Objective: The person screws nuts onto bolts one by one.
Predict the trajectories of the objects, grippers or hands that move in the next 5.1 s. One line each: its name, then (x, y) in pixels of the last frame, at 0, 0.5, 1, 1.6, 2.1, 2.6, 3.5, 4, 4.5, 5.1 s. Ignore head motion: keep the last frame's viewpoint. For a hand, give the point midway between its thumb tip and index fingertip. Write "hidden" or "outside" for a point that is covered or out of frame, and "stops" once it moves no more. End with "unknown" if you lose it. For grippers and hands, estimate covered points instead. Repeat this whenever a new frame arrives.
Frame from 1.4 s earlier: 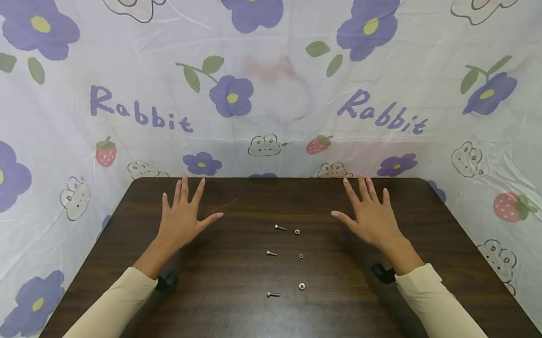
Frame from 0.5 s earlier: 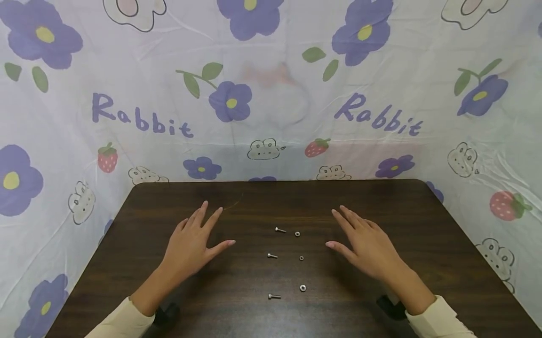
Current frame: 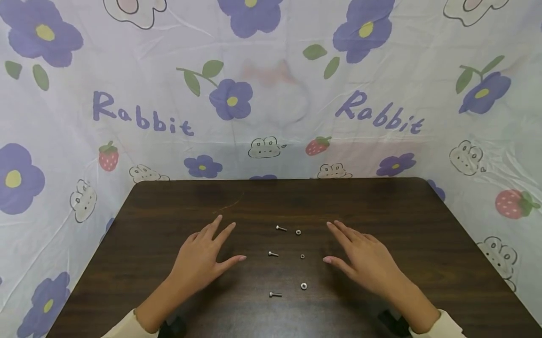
silver bolt: (275, 295) (275, 295) (275, 295) (275, 295) (276, 294) (274, 293) (275, 288) (274, 280) (278, 266) (285, 249)
silver hex nut: (304, 286) (304, 286) (304, 286) (304, 286) (304, 286) (304, 286) (303, 284) (304, 278) (304, 261) (293, 250)
left hand: (246, 234) (258, 251) (265, 268) (274, 282) (277, 284) (274, 282) (276, 277) (276, 270) (279, 258) (285, 242)
right hand: (325, 234) (320, 249) (316, 265) (311, 270) (311, 270) (306, 274) (305, 275) (303, 269) (302, 255) (294, 245)

